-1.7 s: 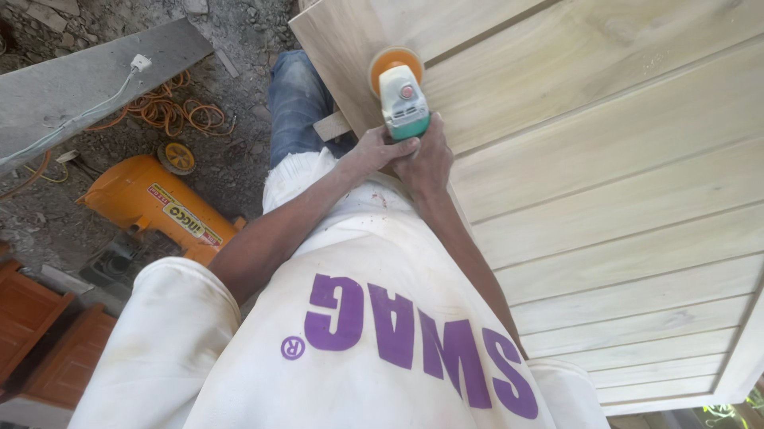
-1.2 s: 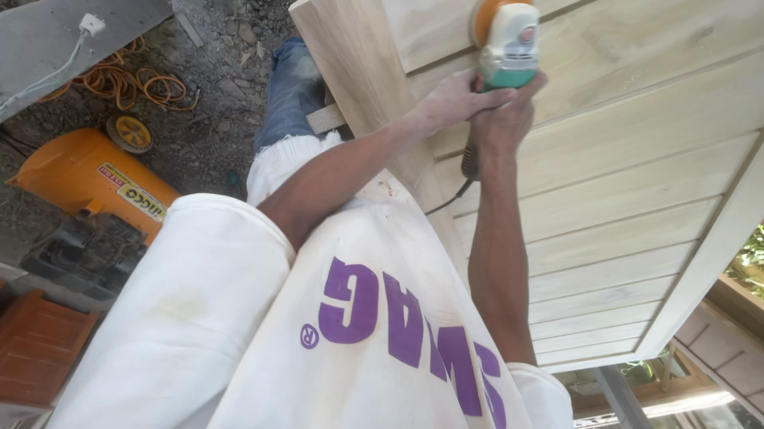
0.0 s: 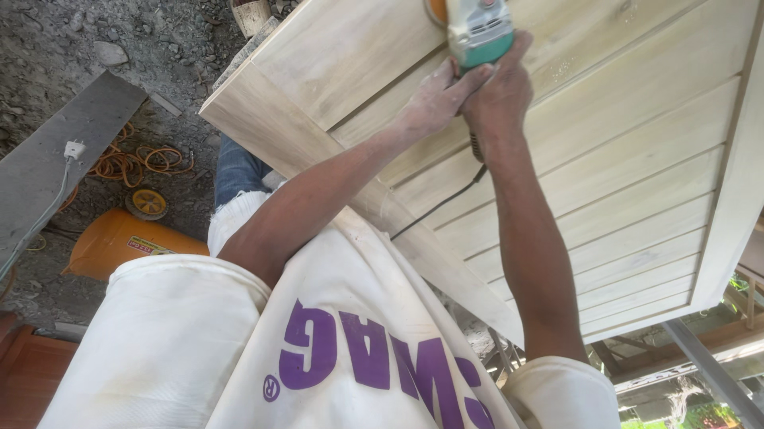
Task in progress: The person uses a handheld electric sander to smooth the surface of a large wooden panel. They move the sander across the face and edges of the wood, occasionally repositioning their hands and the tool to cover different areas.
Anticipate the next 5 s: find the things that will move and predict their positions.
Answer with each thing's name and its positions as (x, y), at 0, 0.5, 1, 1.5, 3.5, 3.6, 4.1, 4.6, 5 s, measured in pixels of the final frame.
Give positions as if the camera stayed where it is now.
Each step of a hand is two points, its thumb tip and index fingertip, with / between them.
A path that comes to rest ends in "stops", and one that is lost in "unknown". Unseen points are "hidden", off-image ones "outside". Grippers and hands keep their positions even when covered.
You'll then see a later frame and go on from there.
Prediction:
teal corded disc sander: (485, 45) outside (668, 7) (639, 14) (566, 7) (591, 55) outside (581, 38) (405, 71)
left hand: (486, 71)/(466, 67) outside outside outside (576, 23)/(543, 24) outside outside outside (405, 98)/(395, 88)
right hand: (454, 54)/(504, 34) outside unknown

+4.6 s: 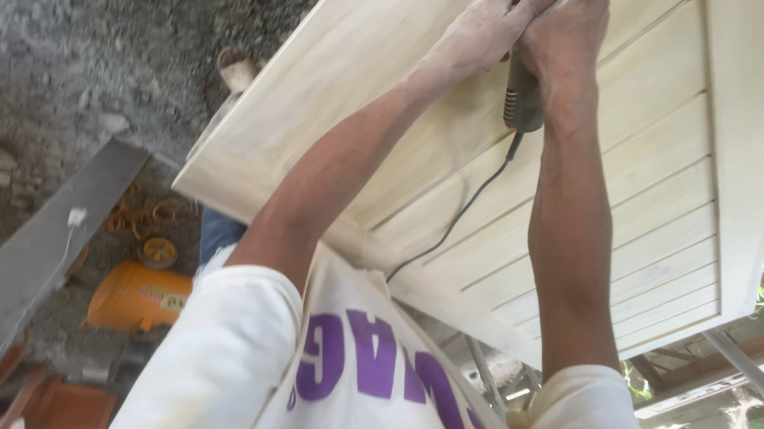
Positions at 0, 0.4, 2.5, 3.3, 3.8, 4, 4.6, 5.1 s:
teal corded disc sander: (524, 83) (359, 127) hidden (315, 127) (284, 156) (312, 124) (282, 149) (261, 172)
left hand: outside/(533, 17) (359, 153)/(355, 141) unknown
right hand: outside (364, 143)/(387, 114) unknown

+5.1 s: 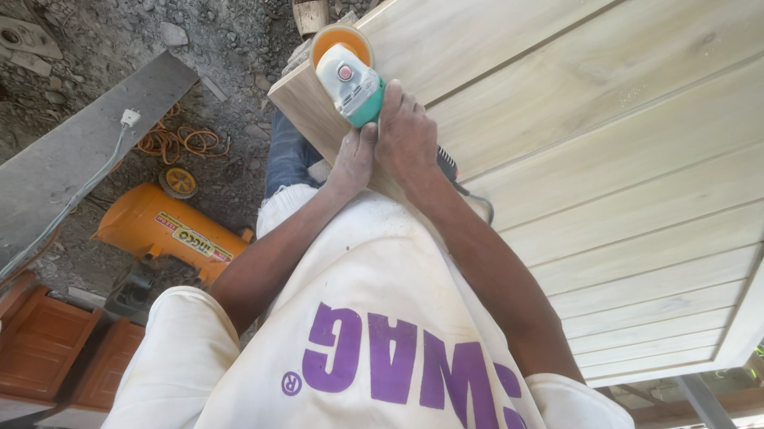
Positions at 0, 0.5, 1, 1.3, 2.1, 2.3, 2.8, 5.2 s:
teal corded disc sander: (365, 104) (503, 20) outside (673, 23) outside outside (520, 23) hidden
left hand: (375, 121)/(380, 114) (504, 47)/(487, 38) outside/(587, 4) outside outside outside (512, 47)/(497, 46) unknown
right hand: (381, 118)/(402, 80) (501, 43)/outside outside outside unknown

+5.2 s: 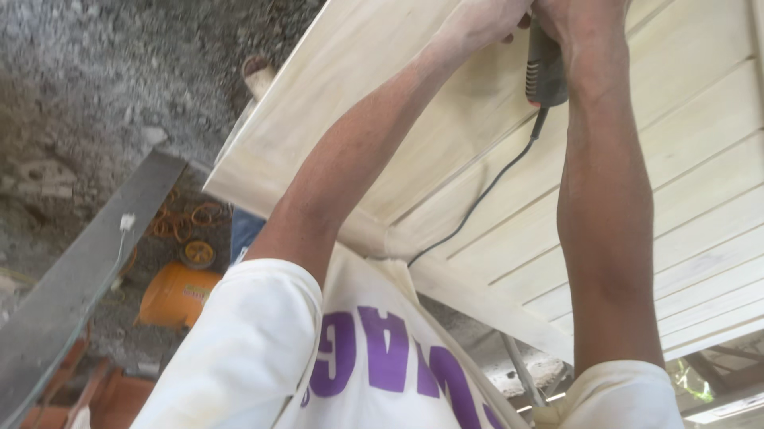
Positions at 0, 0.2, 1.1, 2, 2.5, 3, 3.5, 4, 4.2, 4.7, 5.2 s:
teal corded disc sander: hidden (484, 113) (353, 174) hidden hidden (462, 79) (297, 201) (337, 248) (405, 253) (493, 121) (531, 37)

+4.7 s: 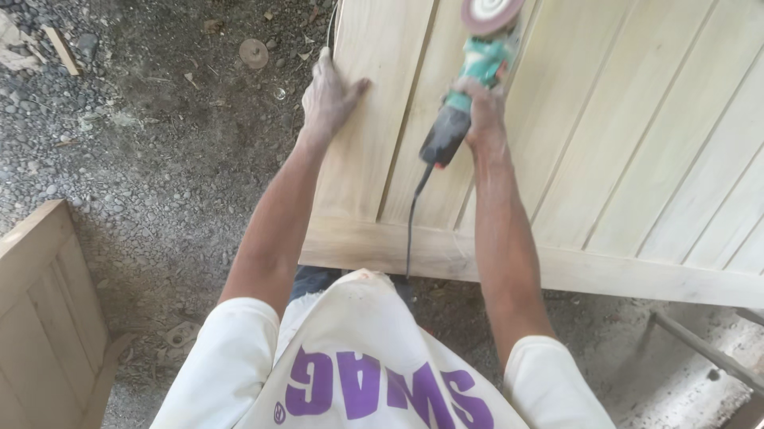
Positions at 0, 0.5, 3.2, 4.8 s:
teal corded disc sander: (474, 74) (467, 12) (405, 227) (431, 136)
left hand: (369, 83)/(323, 55) (341, 44)/(333, 61) unknown
right hand: (460, 83)/(461, 77) outside (387, 235)/(402, 217) (413, 145)/(427, 130)

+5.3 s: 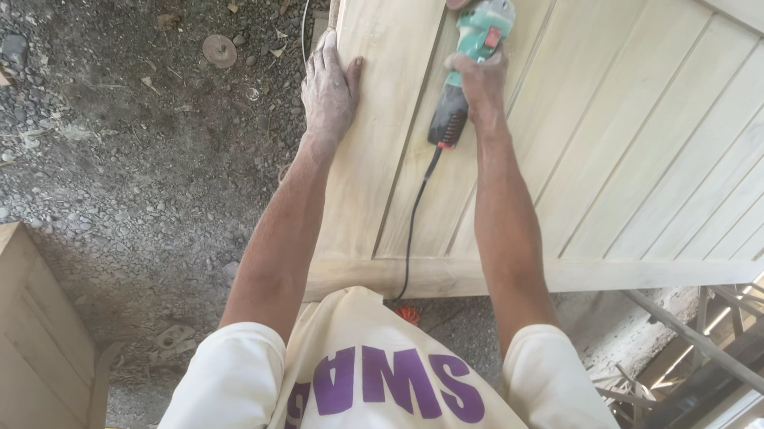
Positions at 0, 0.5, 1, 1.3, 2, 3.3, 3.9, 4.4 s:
teal corded disc sander: (473, 50) (482, 26) (459, 111) (415, 234) (510, 355) (393, 303) (446, 299) (331, 298)
right hand: (454, 57)/(468, 33) (469, 14)/outside (440, 124)/(453, 103) (400, 247)/(414, 228) (515, 361)/(503, 344) (387, 316)/(412, 299) (428, 301)/(442, 293) (327, 300)/(350, 288)

